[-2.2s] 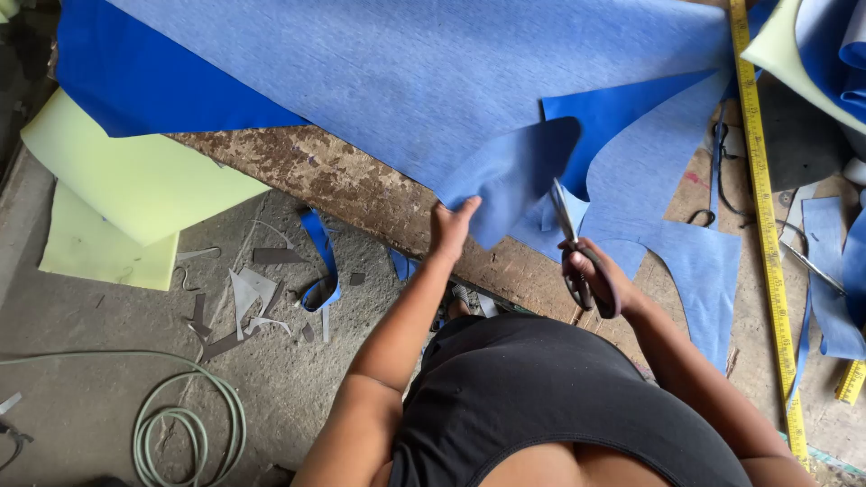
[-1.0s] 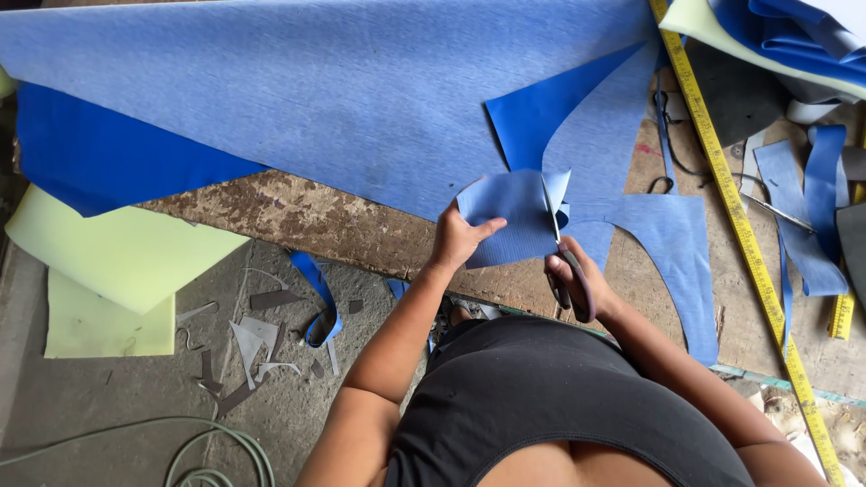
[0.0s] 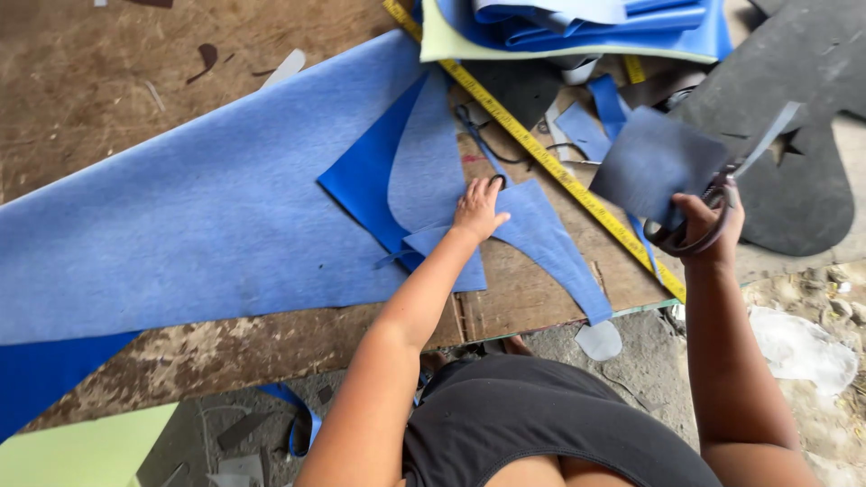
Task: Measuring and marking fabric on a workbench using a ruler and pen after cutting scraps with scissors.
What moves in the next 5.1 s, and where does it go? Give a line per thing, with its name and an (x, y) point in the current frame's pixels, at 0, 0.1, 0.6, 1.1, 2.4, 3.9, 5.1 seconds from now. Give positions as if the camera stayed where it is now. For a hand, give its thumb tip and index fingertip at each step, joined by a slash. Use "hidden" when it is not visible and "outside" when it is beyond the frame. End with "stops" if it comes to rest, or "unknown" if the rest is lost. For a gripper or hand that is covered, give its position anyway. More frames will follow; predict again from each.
large dark-handled scissors: (717, 192) (704, 176) (703, 76) (492, 277) (459, 280) (397, 296) (432, 224)
small blue fabric square: (656, 165) (639, 173) (623, 33) stops
long curved blue fabric scrap: (539, 230) (537, 226) (483, 119) (355, 246) (367, 253) (357, 244) (356, 255)
left hand: (510, 215)/(499, 176) (509, 219)/(497, 177) (454, 123)/(454, 134) (404, 263)/(398, 272) (427, 274)/(424, 285) (341, 312)/(332, 325) (393, 317)/(379, 304)
right hand: (676, 194)/(700, 180) (670, 195)/(676, 173) (694, 56)/(681, 65) (474, 276)/(480, 283) (440, 264)/(451, 279) (385, 306)/(396, 310) (418, 249)/(420, 234)

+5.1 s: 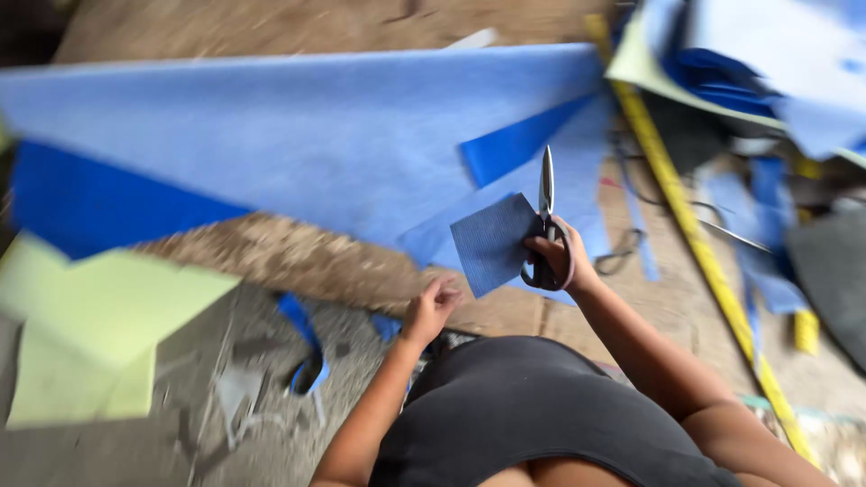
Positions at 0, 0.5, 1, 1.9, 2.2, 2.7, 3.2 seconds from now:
large dark-handled scissors: (547, 223) hidden hidden (452, 271) (408, 265) (344, 233) (355, 187)
large blue fabric sheet: (311, 135) (311, 135) (311, 135) (311, 135) (311, 135) (311, 135) (203, 127)
long curved blue fabric scrap: (453, 223) (453, 223) (453, 223) (429, 307) (412, 324) hidden hidden
left hand: (464, 296)/(454, 279) (520, 290)/(504, 257) (496, 313)/(491, 300) (286, 466)/(286, 469) (253, 416)/(252, 411) (215, 348)/(214, 343) (124, 189)/(139, 201)

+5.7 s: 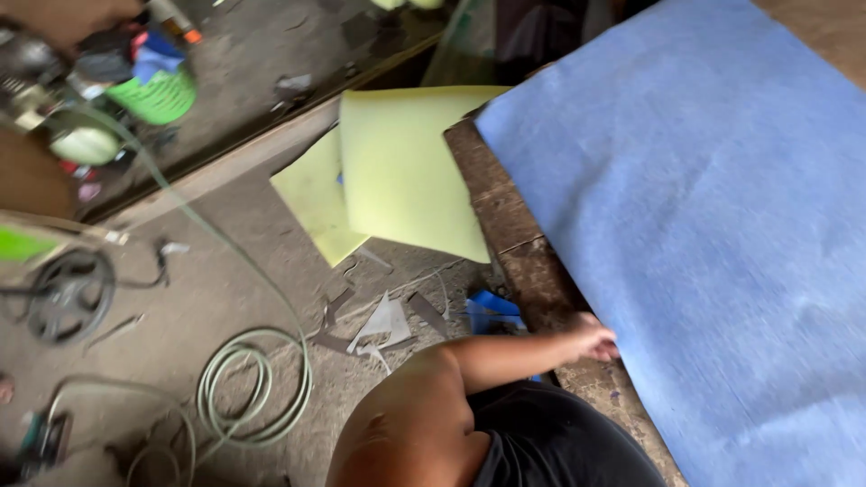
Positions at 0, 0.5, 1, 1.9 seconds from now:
large blue fabric sheet: (717, 230) (659, 238) (659, 238) (753, 373)
left hand: (614, 333)/(610, 336) (586, 392)/(585, 390) outside outside

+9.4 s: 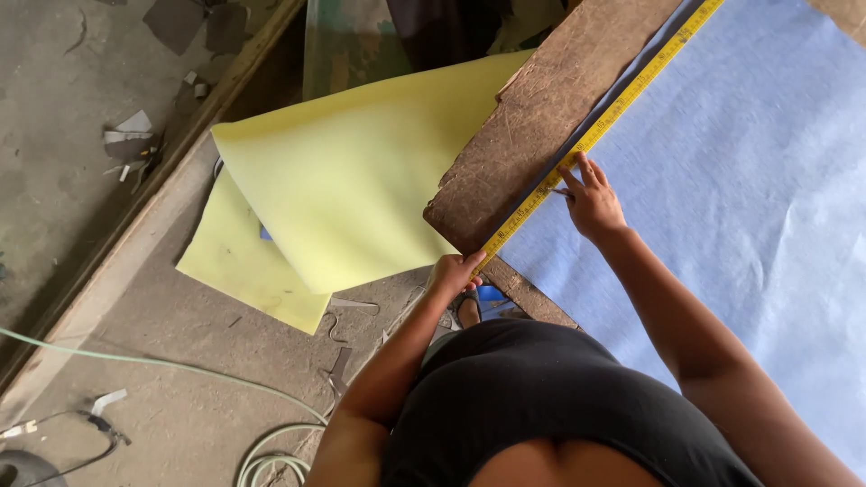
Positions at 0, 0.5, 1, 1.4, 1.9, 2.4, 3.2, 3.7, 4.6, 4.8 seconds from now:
long yellow ruler: (589, 139) (596, 134) (569, 178) (576, 171) (595, 140) (600, 127) (564, 162) (569, 158) (587, 140) (597, 205)
silver pen: (562, 192) (568, 187) (574, 190) (572, 191) (583, 183) (577, 159) (528, 178) (572, 138) (651, 191) (674, 234)
left hand: (486, 253)/(477, 272) (489, 243)/(482, 238) (570, 257)/(568, 219) (567, 261)/(564, 216) (560, 256)/(557, 211) (555, 251)/(552, 205) (555, 254)/(550, 210) (558, 252)/(558, 202) (523, 224)/(541, 208) (531, 256)/(553, 231)
right hand: (564, 194)/(559, 167) (573, 190)/(563, 165) (577, 191)/(571, 167) (575, 194)/(570, 169) (589, 191)/(593, 184) (561, 157)/(555, 161) (511, 186)/(510, 191) (558, 144)/(555, 148) (628, 202)/(636, 195) (636, 263)/(659, 250)

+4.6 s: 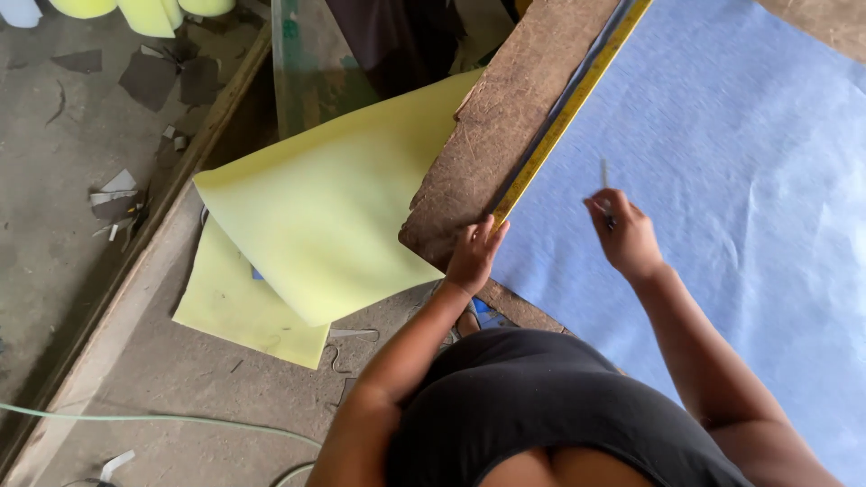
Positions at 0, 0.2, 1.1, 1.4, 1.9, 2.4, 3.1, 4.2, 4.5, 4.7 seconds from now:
long yellow ruler: (541, 152) (561, 212) (611, 325) (687, 372) (699, 380) (690, 378) (731, 404) (713, 396) (709, 394) (703, 376)
silver pen: (605, 193) (635, 231) (738, 347) (758, 351) (800, 407) (780, 404) (825, 440) (770, 418) (790, 433) (770, 432)
left hand: (495, 238)/(509, 221) (507, 268)/(523, 241) (546, 343)/(530, 315) (629, 366)/(600, 355) (554, 277)/(532, 248) (540, 269)/(506, 247) (535, 262)/(508, 245) (535, 262)/(506, 243) (535, 264)/(508, 242) (551, 261)/(515, 227)
right hand: (585, 206)/(592, 199) (605, 263)/(623, 247) (714, 379)/(729, 362) (713, 388)/(741, 365) (769, 434)/(773, 410) (750, 432)/(753, 410) (820, 421)/(827, 437) (740, 398)/(737, 398) (758, 405)/(755, 402) (742, 411)/(753, 399)

